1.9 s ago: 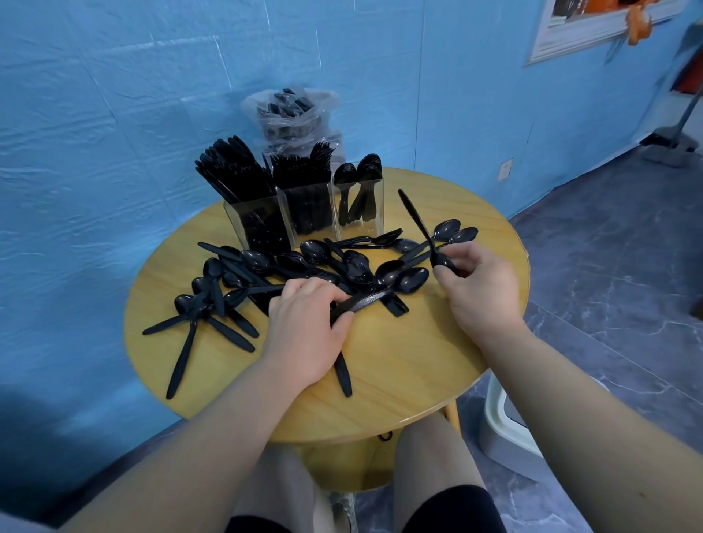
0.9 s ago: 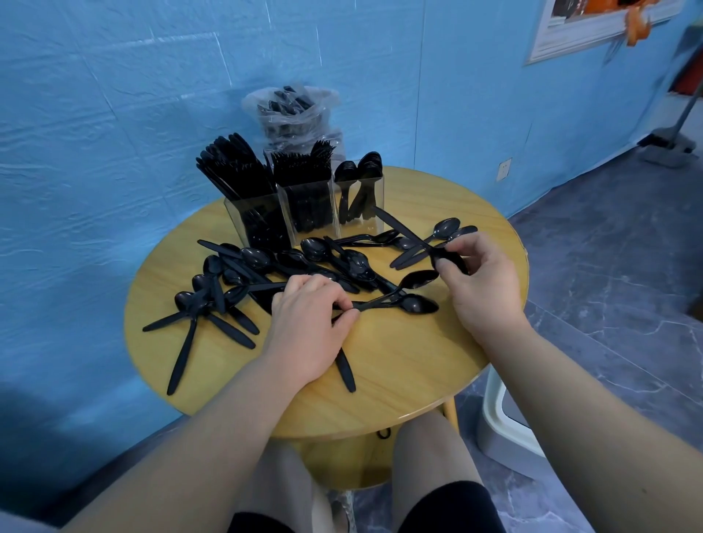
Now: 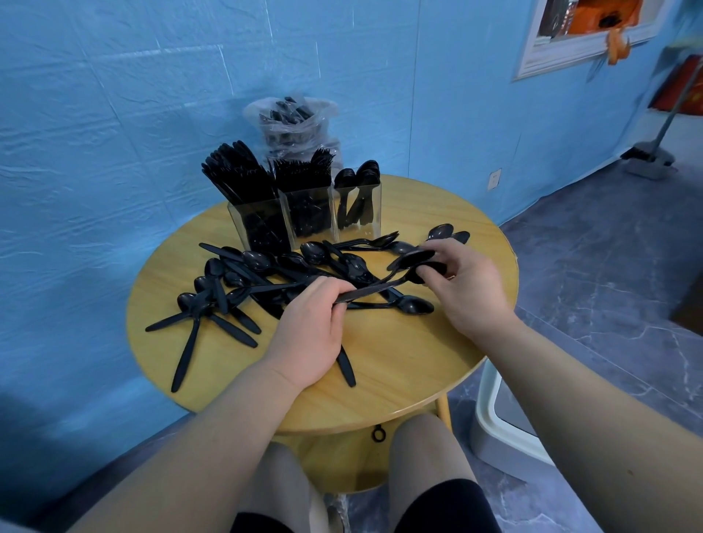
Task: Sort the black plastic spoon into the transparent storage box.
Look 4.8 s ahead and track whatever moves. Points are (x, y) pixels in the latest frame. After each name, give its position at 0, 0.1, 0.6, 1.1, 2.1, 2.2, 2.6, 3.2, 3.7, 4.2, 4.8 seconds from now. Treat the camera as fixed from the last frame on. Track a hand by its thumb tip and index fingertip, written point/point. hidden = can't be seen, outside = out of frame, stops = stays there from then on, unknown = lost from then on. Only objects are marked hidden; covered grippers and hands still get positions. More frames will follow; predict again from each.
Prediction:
black plastic spoon: (404, 265) (390, 283) (361, 272) (367, 279) (379, 281) (375, 287) (370, 292) (353, 262) (364, 187) (348, 174) hidden
black plastic spoon: (379, 287) (379, 288) (358, 275) (363, 282) (379, 283) (375, 290) (370, 295) (353, 265) (365, 189) (348, 176) hidden
black plastic spoon: (384, 306) (384, 306) (381, 306) (376, 299) (379, 285) (375, 292) (370, 299) (354, 266) (365, 190) (348, 176) hidden
black plastic spoon: (343, 358) (343, 358) (343, 358) (324, 363) (314, 354) (317, 334) (300, 319) (305, 324) (310, 328) stops
left hand: (341, 298)/(355, 284) (340, 298)/(355, 284) (325, 279)/(332, 277) (330, 283)/(342, 277) (332, 328)/(319, 317) (326, 326)/(320, 319) (293, 282)/(298, 270) (348, 274)/(354, 279) (346, 199)/(348, 173) (330, 192)/(324, 155) (324, 225)/(325, 192)
right hand: (418, 264)/(417, 244) (418, 264)/(418, 261) (399, 314)/(406, 295) (411, 272)/(408, 263) (427, 261)/(416, 255) (419, 266)/(408, 261) (413, 263)/(399, 258) (371, 248)/(365, 230) (407, 164)/(390, 158) (352, 139)/(352, 143) (367, 211)/(356, 202)

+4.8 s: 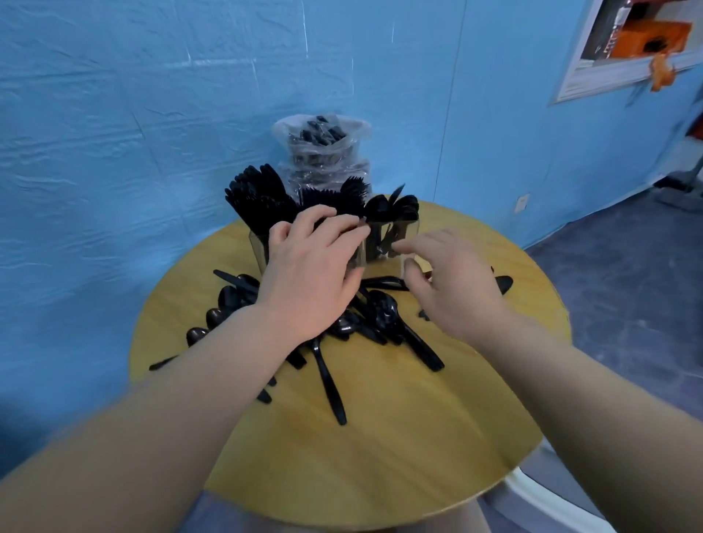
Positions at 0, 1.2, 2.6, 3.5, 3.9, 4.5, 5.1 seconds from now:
black plastic spoon: hidden (398, 305) (342, 321) (349, 332) (351, 325) (403, 153) hidden
black plastic spoons: (409, 333) (435, 339) (420, 326) (357, 319) (357, 316) (405, 152) hidden
left hand: (355, 267)/(359, 229) (401, 313)/(404, 296) (332, 336)/(345, 324) (346, 341)/(352, 323) (338, 341)/(346, 334) (371, 213)/(355, 162) (388, 215)/(379, 184)
right hand: (406, 257)/(393, 244) (453, 347)/(453, 322) (401, 303)/(393, 291) (368, 304)/(365, 285) (382, 299)/(366, 290) (441, 111)/(428, 111) (418, 184)/(393, 179)

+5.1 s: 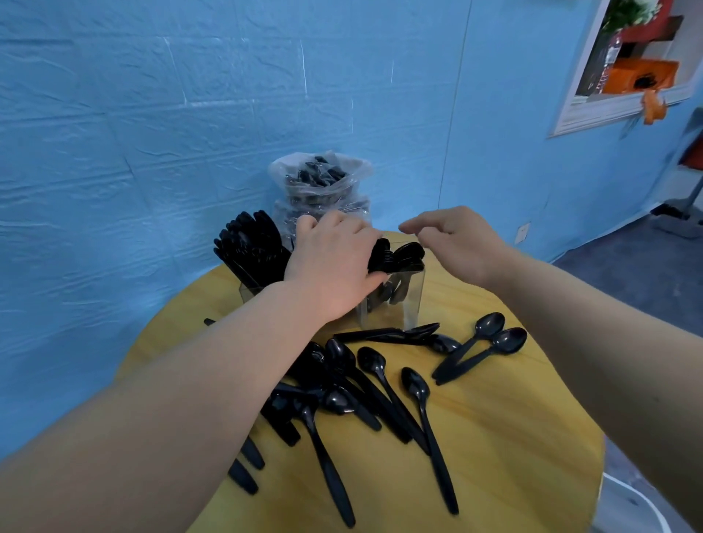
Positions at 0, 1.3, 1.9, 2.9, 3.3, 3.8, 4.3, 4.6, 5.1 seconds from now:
black plastic spoon: (468, 344) (472, 386) (436, 350) (335, 391) (330, 397) (336, 400) (336, 400) (339, 402) (346, 410)
black plastic spoon: (481, 355) (498, 394) (493, 383) (338, 399) (332, 407) (338, 411) (338, 411) (342, 413) (349, 421)
black plastic spoon: (429, 436) (429, 436) (429, 436) (445, 483) (452, 503) (467, 498) (450, 484) (430, 491) (396, 490)
black plastic spoon: (393, 396) hidden hidden hidden (413, 416) (417, 422) (406, 423) (379, 430) (376, 430)
left hand: (391, 264)/(381, 230) (469, 394)/(457, 375) (406, 355)/(411, 342) (310, 408)/(318, 372) (312, 408)/(316, 375) (318, 411)/(329, 384) (318, 411)/(329, 383) (319, 414)/(328, 385) (322, 416)/(336, 388)
right hand: (423, 232)/(396, 225) (517, 367)/(503, 336) (543, 366)/(521, 355) (414, 397)/(396, 394) (419, 405)/(398, 390) (433, 416)/(401, 392) (427, 420)/(402, 375) (428, 424)/(402, 380) (415, 445)/(399, 404)

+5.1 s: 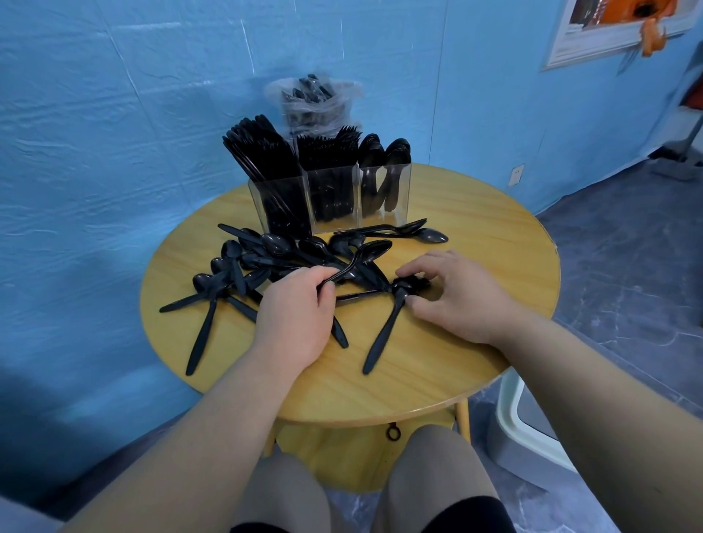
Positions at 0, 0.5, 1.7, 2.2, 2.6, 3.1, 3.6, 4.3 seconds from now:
black plastic spoon: (345, 270) (357, 279) (372, 290) (332, 260) (330, 260) (334, 266) (339, 267) (349, 273)
black plastic spoon: (347, 273) (359, 281) (373, 293) (333, 262) (331, 262) (335, 268) (340, 269) (350, 275)
black plastic spoon: (388, 325) (379, 316) (375, 299) (326, 269) (321, 267) (326, 270) (339, 274) (350, 278)
black plastic spoon: (371, 293) (373, 298) (374, 294) (334, 262) (332, 262) (336, 268) (342, 269) (351, 275)
black plastic spoon: hidden hidden (382, 258) (392, 275) (397, 302) (381, 317) (384, 287) (380, 302)
black plastic spoon: hidden hidden (367, 279) (367, 279) (367, 279) (374, 303) stops
left hand: (325, 275)/(336, 259) (337, 282)/(348, 265) (361, 294)/(369, 275) (327, 264)/(328, 274) (326, 264)/(329, 275) (330, 269)/(333, 275) (336, 272)/(342, 275) (344, 278)/(348, 283)
right hand: (402, 294)/(390, 267) (395, 288)/(390, 265) (411, 278)/(400, 264) (398, 288)/(384, 283) (418, 272)/(384, 264) (401, 283)/(378, 259) (427, 251)/(411, 240) (402, 288)/(389, 260)

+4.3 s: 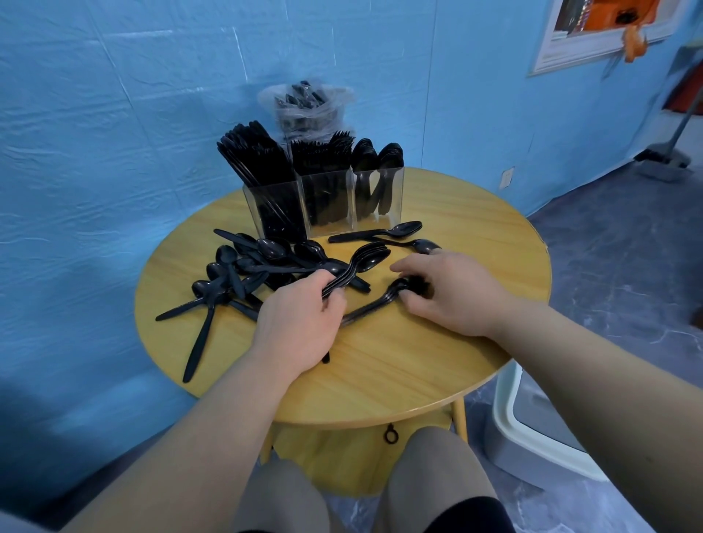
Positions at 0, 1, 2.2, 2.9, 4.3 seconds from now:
black plastic spoon: (344, 276) (330, 266) (373, 297) (376, 284) (390, 161)
black plastic spoon: (345, 278) (331, 269) (375, 298) (376, 286) (390, 161)
black plastic spoon: (346, 279) (332, 270) (374, 299) (376, 287) (390, 161)
black plastic spoon: (346, 278) (332, 269) (374, 299) (376, 287) (390, 161)
black plastic spoon: (376, 304) (378, 308) (377, 301) (377, 288) (390, 163)
black plastic spoon: (373, 307) (374, 302) (377, 303) (377, 289) (389, 157)
left hand: (339, 281)/(344, 286) (329, 267)/(326, 280) (368, 299)/(368, 273) (360, 288)/(373, 256) (379, 154)/(380, 125)
right hand: (396, 289)/(383, 262) (405, 291)/(397, 285) (409, 283)/(396, 268) (406, 272)/(392, 267) (398, 128)/(380, 124)

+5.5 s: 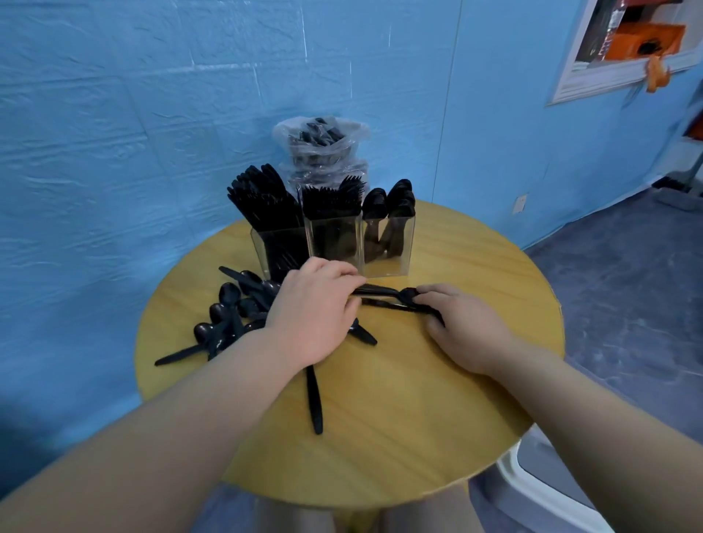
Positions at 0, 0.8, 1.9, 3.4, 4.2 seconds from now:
black plastic spoon: (382, 291) (404, 333) (369, 297) (390, 281) (425, 180)
black plastic spoon: (401, 307) (434, 338) (444, 317) (395, 284) (428, 179)
left hand: (361, 291)/(369, 266) (404, 338)/(400, 329) (370, 305)/(359, 312) (372, 285)/(386, 281) (371, 220)/(359, 180)
right hand: (427, 310)/(408, 291) (452, 330)/(449, 313) (496, 309)/(478, 299) (436, 249)/(415, 241) (489, 139)/(471, 131)

